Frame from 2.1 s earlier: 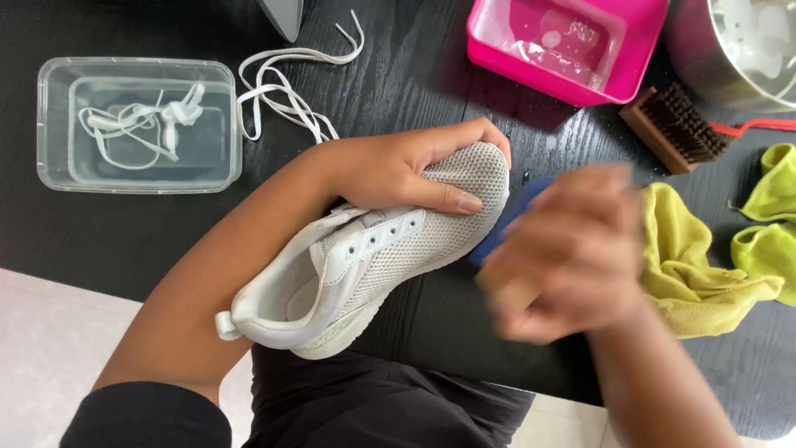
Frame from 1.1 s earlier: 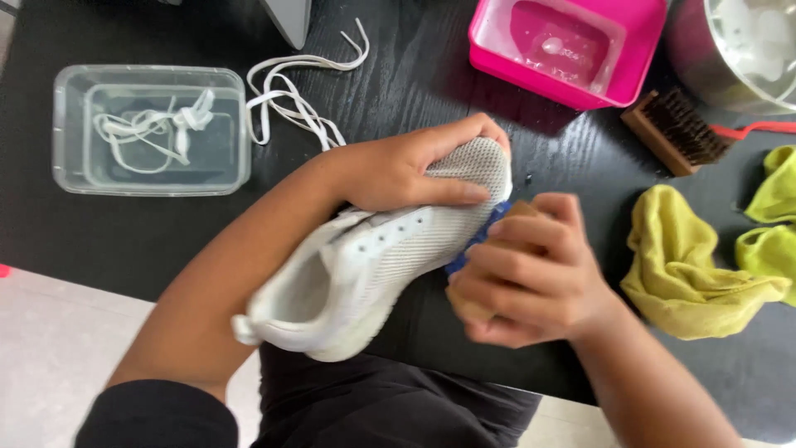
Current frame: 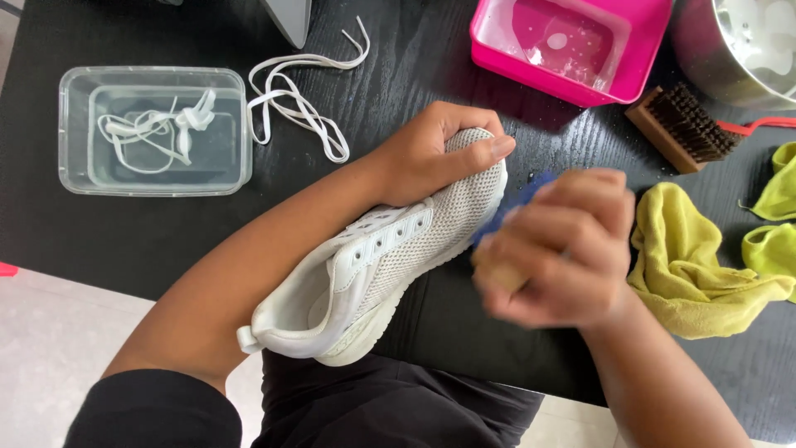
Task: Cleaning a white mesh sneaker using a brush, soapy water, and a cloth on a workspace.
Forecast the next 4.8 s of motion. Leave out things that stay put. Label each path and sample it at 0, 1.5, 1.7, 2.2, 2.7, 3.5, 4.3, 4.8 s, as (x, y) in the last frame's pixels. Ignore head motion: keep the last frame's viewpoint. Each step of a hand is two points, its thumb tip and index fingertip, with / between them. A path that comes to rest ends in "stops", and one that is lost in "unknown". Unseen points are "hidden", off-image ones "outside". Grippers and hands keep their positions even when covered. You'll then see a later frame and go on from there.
white mesh sneaker: (378, 251) (374, 267) (375, 265) (375, 268) (376, 269) (374, 269) (380, 259) (379, 258)
wooden brush with blue bristles: (522, 234) (528, 251) (557, 212) (543, 218) (523, 244) (512, 255) (538, 244) (549, 212)
left hand: (511, 143)/(495, 169) (502, 132)/(491, 185) (504, 132)/(496, 186) (504, 135)/(498, 187) (507, 133)/(494, 187) (502, 129)/(489, 183) (492, 109)/(493, 162) (484, 99)/(490, 153)
right hand: (488, 241)/(495, 250) (501, 299)/(497, 286) (520, 237)/(537, 228) (511, 254)/(521, 247) (494, 292)/(493, 274) (480, 321)/(478, 282) (499, 270)/(500, 268) (500, 231)/(511, 215)

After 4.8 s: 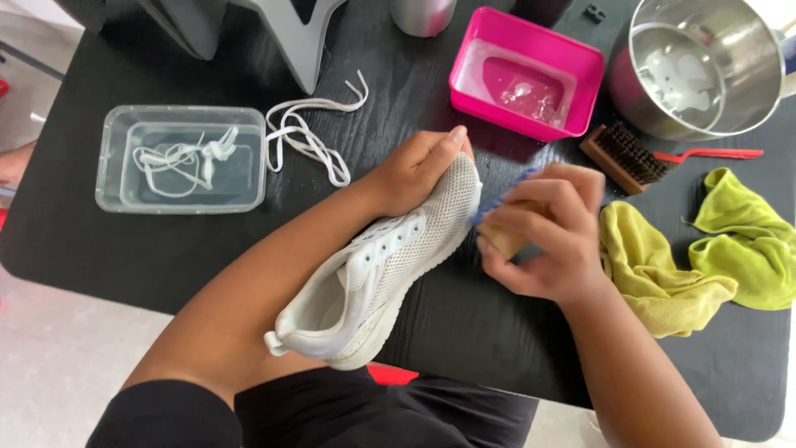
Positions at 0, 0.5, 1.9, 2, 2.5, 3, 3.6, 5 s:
white mesh sneaker: (378, 264) (382, 265) (377, 270) (379, 268) (376, 268) (376, 267) (374, 274) (371, 300)
wooden brush with blue bristles: (517, 217) (494, 244) (494, 255) (507, 236) (496, 253) (529, 216) (524, 221) (527, 242)
left hand: (461, 131)/(469, 175) (469, 137)/(475, 178) (467, 136)/(474, 184) (467, 136)/(473, 180) (466, 134)/(472, 183) (465, 135)/(472, 184) (471, 146)/(475, 194) (487, 175)/(477, 227)
right hand: (480, 234)/(487, 220) (464, 263)/(471, 270) (465, 306)/(461, 279) (477, 269)/(484, 280) (465, 292)/(464, 271) (492, 237)/(502, 221) (488, 246)/(495, 232) (498, 291)/(505, 248)

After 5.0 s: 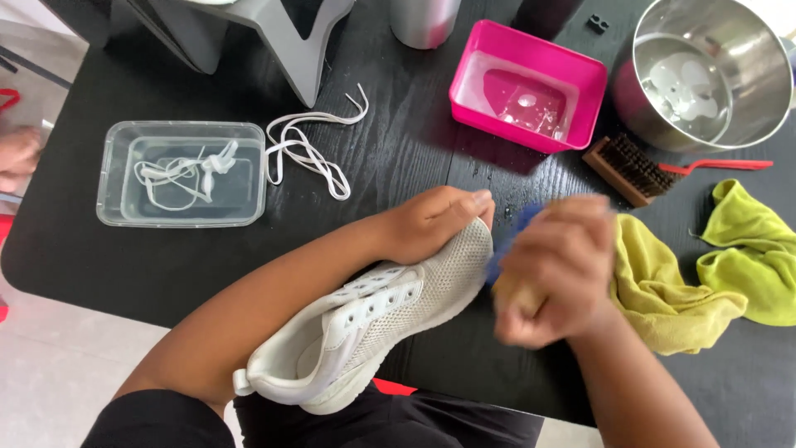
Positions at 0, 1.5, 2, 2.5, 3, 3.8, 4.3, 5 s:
white mesh sneaker: (369, 319) (372, 285) (378, 286) (370, 291) (367, 299) stops
wooden brush with blue bristles: (529, 261) (512, 245) (500, 250) (490, 270) (512, 268) (517, 247) (489, 274) (519, 248)
left hand: (487, 193)/(477, 243) (457, 145)/(461, 194) (455, 146)/(461, 188) (464, 155)/(465, 202) (471, 166)/(466, 215) (466, 158)/(463, 206) stops
right hand: (498, 313)/(505, 267) (479, 264)/(486, 252) (468, 262)/(475, 270) (459, 308)/(463, 298) (484, 320)/(490, 300) (486, 271)/(489, 255) (462, 306)/(474, 303) (483, 274)/(499, 256)

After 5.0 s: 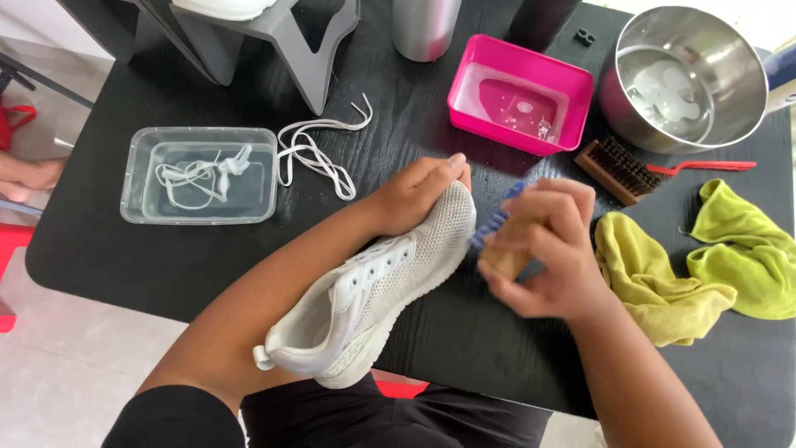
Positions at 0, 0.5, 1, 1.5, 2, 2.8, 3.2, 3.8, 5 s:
wooden brush with blue bristles: (512, 236) (504, 240) (487, 257) (499, 261) (515, 249) (514, 239) (478, 270) (482, 264) (493, 249)
left hand: (461, 158)/(461, 202) (460, 158)/(461, 203) (458, 157)/(462, 200) (468, 162)/(465, 211) (473, 176)/(472, 221) (460, 151)/(459, 201) stops
right hand: (480, 261)/(494, 244) (483, 261)/(487, 251) (457, 286)/(473, 284) (470, 303)/(472, 284) (486, 280)/(503, 277) (481, 256)/(503, 252) (441, 305)/(459, 294) (447, 296)/(464, 286) (461, 268)/(478, 280)

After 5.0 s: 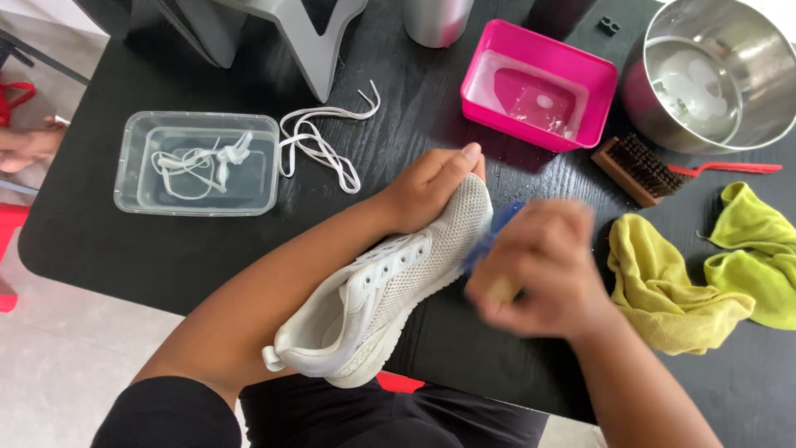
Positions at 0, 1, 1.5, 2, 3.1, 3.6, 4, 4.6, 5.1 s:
wooden brush with blue bristles: (506, 254) (493, 274) (524, 238) (481, 279) (534, 236) (532, 243) (546, 238) (541, 230) (518, 253)
left hand: (474, 148)/(474, 195) (478, 153)/(477, 200) (474, 152)/(472, 197) (475, 149)/(473, 193) (484, 160)/(476, 207) (493, 175)/(483, 222) (492, 176)/(482, 222) (488, 164)/(486, 214) (494, 149)/(476, 206)
right hand: (471, 273)/(489, 285) (457, 299)/(472, 300) (484, 253)/(504, 241) (453, 327)/(464, 299) (508, 266)/(516, 239) (503, 272)/(508, 239) (515, 262)/(523, 242) (503, 241)/(510, 230) (478, 290)/(486, 259)

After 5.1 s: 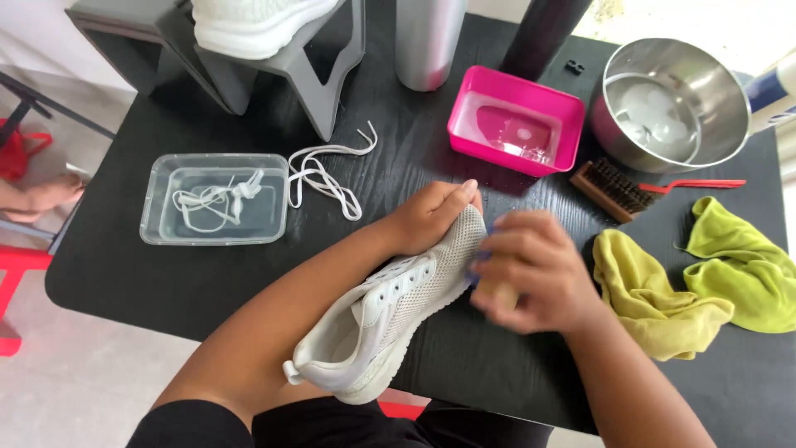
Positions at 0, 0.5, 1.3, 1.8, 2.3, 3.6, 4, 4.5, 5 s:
wooden brush with blue bristles: (504, 266) (520, 260) (516, 258) (500, 278) (526, 246) (491, 290) (519, 260) (496, 293) (505, 286)
left hand: (476, 176)/(465, 227) (480, 179)/(462, 231) (479, 178)/(465, 230) (479, 179)/(463, 233) (475, 182)/(460, 235) (489, 192)/(467, 244) (478, 191)/(460, 245) (473, 190)/(470, 239) (467, 181)/(469, 231)
right hand: (470, 302)/(475, 274) (485, 298)/(495, 268) (476, 281)/(487, 265) (463, 312)/(471, 299) (491, 273)/(504, 258) (456, 327)/(466, 318) (480, 287)/(496, 276) (461, 333)/(472, 319) (471, 333)/(477, 310)

